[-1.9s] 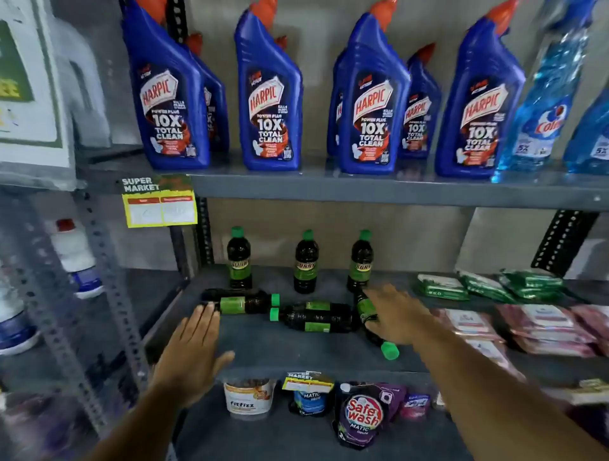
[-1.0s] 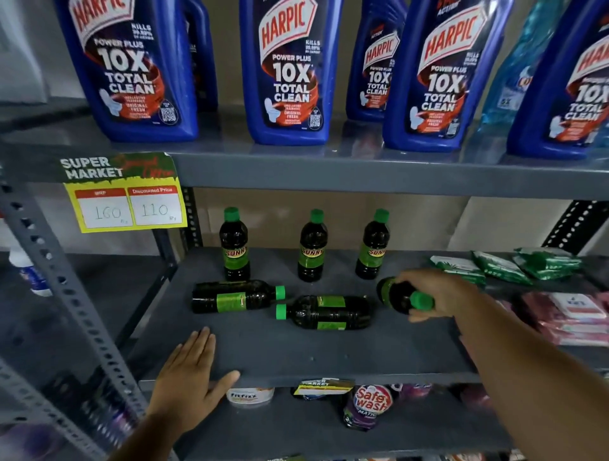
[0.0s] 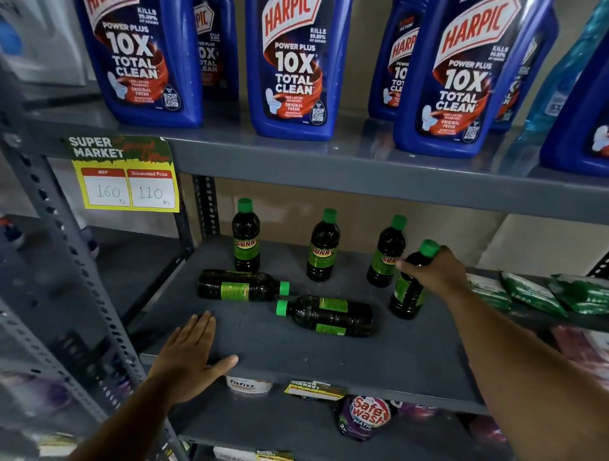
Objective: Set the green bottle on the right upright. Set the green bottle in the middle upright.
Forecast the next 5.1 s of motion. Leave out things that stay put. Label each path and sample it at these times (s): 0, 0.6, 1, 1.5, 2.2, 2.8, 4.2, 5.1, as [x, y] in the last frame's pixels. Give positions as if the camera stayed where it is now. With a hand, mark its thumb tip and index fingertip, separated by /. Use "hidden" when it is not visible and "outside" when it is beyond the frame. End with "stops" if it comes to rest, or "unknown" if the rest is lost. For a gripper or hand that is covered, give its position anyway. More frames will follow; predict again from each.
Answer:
dark bottle with green cap and label: [328, 316] [328, 316] [328, 316] [328, 316] [321, 310] [338, 283] [326, 280] [326, 280]
left hand: [233, 357]/[209, 312] [235, 356]/[211, 312] [236, 357]/[211, 312] [234, 358]/[210, 314] [235, 358]/[212, 313] [234, 357]/[211, 311] [206, 331]/[195, 304] [201, 331]/[196, 308]
right hand: [397, 262]/[426, 257] [394, 274]/[417, 264] [391, 279]/[421, 264] [400, 293]/[420, 273] [326, 332]/[325, 283] [323, 297]/[345, 275] [265, 324]/[268, 292] [231, 256]/[234, 240]

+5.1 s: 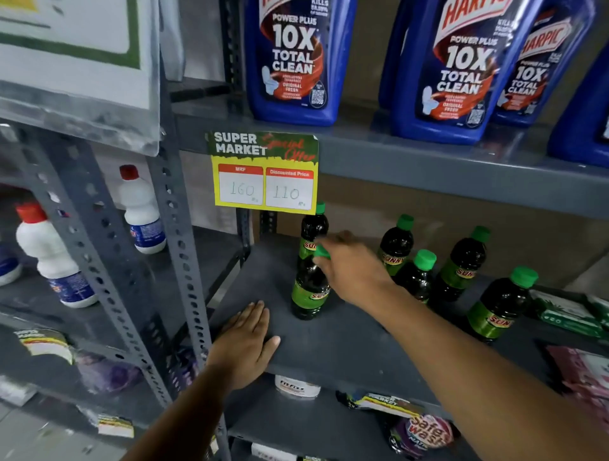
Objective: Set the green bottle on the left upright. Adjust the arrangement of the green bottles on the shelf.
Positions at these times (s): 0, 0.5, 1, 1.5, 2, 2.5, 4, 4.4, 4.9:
dark bottle with green cap and label: [413, 283] [413, 283] [413, 283] [413, 283] [413, 283] [413, 283] [401, 302] [397, 325] [398, 333]
dark bottle with green cap and label: [312, 282] [312, 284] [311, 284] [312, 284] [309, 285] [309, 285] [291, 317] stops
right hand: [316, 259]/[316, 243] [307, 273]/[312, 245] [302, 306]/[320, 267] [304, 314]/[318, 281] [299, 318]/[316, 287] [298, 322]/[316, 291] [373, 332]/[402, 310] [367, 359]/[398, 332] [430, 342]/[481, 337]

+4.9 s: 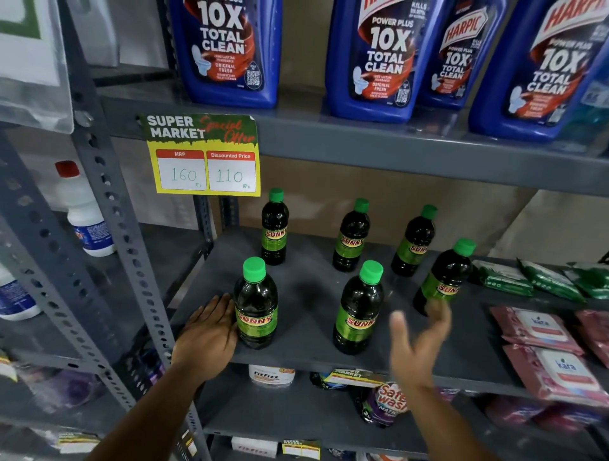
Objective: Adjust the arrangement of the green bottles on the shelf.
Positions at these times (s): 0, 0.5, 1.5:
dark bottle with green cap and label: [443, 278] [444, 282] [455, 319]
right hand: [386, 312]/[431, 304] [414, 292]/[446, 284] [422, 339]/[448, 326]

